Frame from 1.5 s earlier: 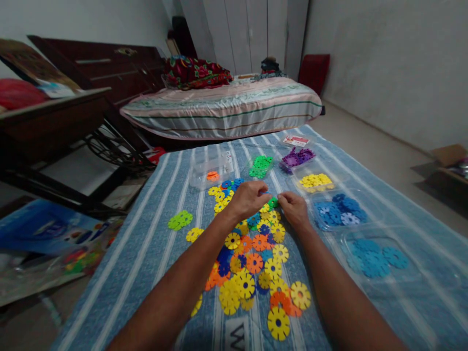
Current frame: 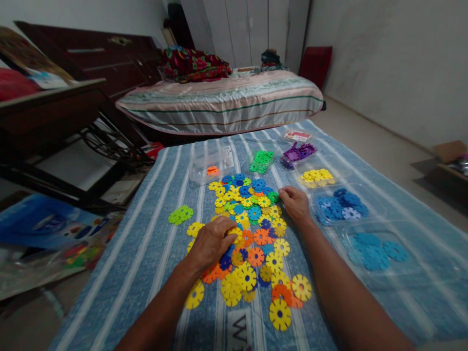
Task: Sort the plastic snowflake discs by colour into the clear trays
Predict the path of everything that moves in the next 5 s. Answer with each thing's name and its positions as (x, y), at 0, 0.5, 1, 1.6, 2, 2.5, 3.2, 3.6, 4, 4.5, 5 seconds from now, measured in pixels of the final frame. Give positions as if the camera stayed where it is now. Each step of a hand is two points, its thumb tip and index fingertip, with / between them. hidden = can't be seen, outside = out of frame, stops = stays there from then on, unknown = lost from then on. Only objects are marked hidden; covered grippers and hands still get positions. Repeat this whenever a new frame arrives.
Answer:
yellow snowflake disc: (235, 235) (231, 235) (229, 236) (226, 237) (272, 199) hidden hidden hidden hidden hidden hidden
orange snowflake disc: hidden hidden hidden hidden hidden (230, 236) (228, 238) (228, 237) (221, 212) (219, 173) (219, 173)
left hand: (233, 235)/(236, 233) (228, 233)/(227, 238) (221, 235)/(226, 233) (225, 234)/(225, 229) (271, 194)/(268, 191) (262, 201)/(263, 204) (228, 241)/(228, 234) (227, 244)/(226, 235) (220, 205)/(215, 208) (215, 203)/(213, 205) (206, 273)/(202, 276)

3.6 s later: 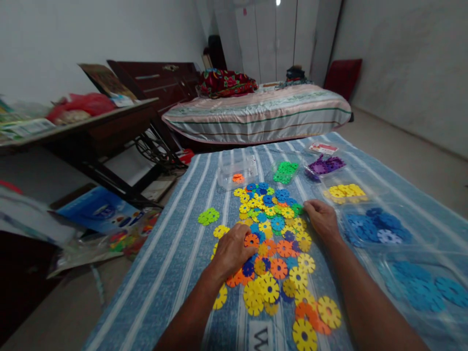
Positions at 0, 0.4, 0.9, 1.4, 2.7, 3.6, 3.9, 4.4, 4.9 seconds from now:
orange snowflake disc: (252, 241) (247, 215) (246, 179) (246, 179) hidden hidden hidden hidden hidden
orange snowflake disc: (234, 278) (234, 278) (234, 278) (235, 277) (243, 177) hidden hidden hidden hidden
orange snowflake disc: (270, 248) (270, 248) (270, 248) (270, 248) (270, 248) (271, 248) (271, 248) (257, 214) (244, 175)
left hand: (250, 248)/(250, 238) (247, 208)/(242, 211) (242, 206)/(240, 208) (231, 272)/(228, 274) (249, 203)/(247, 204) (269, 252)/(268, 248) (268, 249)/(269, 248) (256, 209)/(251, 209) (271, 219)/(267, 219)

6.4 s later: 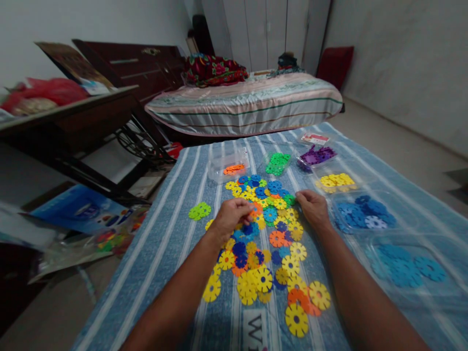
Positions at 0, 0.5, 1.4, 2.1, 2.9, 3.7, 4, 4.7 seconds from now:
orange snowflake disc: (277, 239) (277, 239) (277, 239) (277, 239) (277, 239) (279, 233) (278, 232) (269, 228)
orange snowflake disc: (255, 210) (241, 167) hidden hidden hidden hidden hidden hidden
orange snowflake disc: (298, 300) (298, 300) (303, 300) (264, 228) (232, 168) hidden hidden hidden
left hand: (256, 205)/(250, 208) (267, 213)/(264, 215) (296, 303)/(295, 298) (263, 225)/(257, 227) (259, 210)/(256, 213) (282, 256)/(284, 251) (278, 255)/(282, 249) (267, 246)/(272, 240)

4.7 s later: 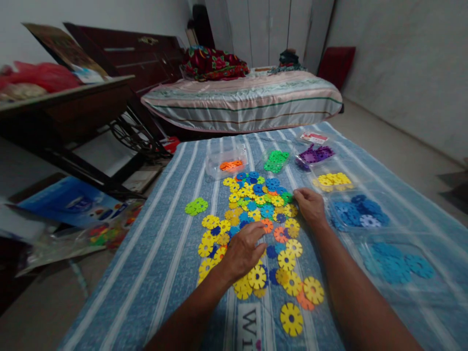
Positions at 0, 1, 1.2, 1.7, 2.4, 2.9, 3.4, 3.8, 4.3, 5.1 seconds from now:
yellow snowflake disc: (291, 319) (291, 319) (291, 319) (291, 319) (291, 319) (291, 319) (291, 319) (291, 319) (297, 320) (264, 255)
left hand: (263, 243)/(268, 237) (290, 272)/(286, 261) (290, 273)/(287, 262) (287, 267)/(288, 267) (302, 188)/(299, 189) (252, 255)/(250, 259) (256, 260)/(255, 253) (257, 255)/(257, 252) (292, 336)/(292, 319) (265, 251)/(266, 260)

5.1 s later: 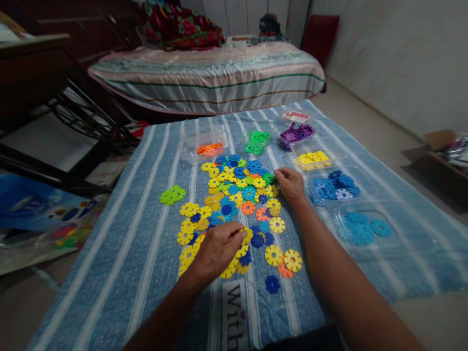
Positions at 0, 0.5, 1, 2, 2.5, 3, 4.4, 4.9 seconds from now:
yellow snowflake disc: (245, 237) (289, 151) (305, 136) hidden hidden (296, 134) hidden hidden
left hand: (245, 233)/(246, 242) (288, 161)/(286, 162) (262, 209)/(263, 214) unknown

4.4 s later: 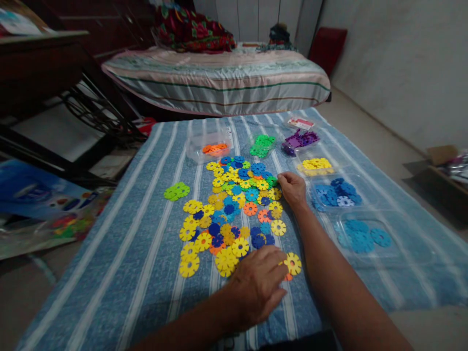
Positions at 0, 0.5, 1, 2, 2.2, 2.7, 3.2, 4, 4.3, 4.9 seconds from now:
orange snowflake disc: (250, 209) (249, 205) (237, 194) hidden hidden hidden hidden hidden hidden hidden
yellow snowflake disc: (292, 263) (292, 263) (274, 221) hidden hidden hidden hidden hidden hidden hidden
left hand: (285, 291)/(289, 277) (258, 232)/(264, 225) (280, 243)/(282, 237) (231, 254)/(227, 230) (238, 248)/(236, 228) (236, 218)/(236, 218) (227, 204)/(229, 212) (275, 179)/(276, 185) (212, 187)/(214, 188) (196, 196)/(200, 195)

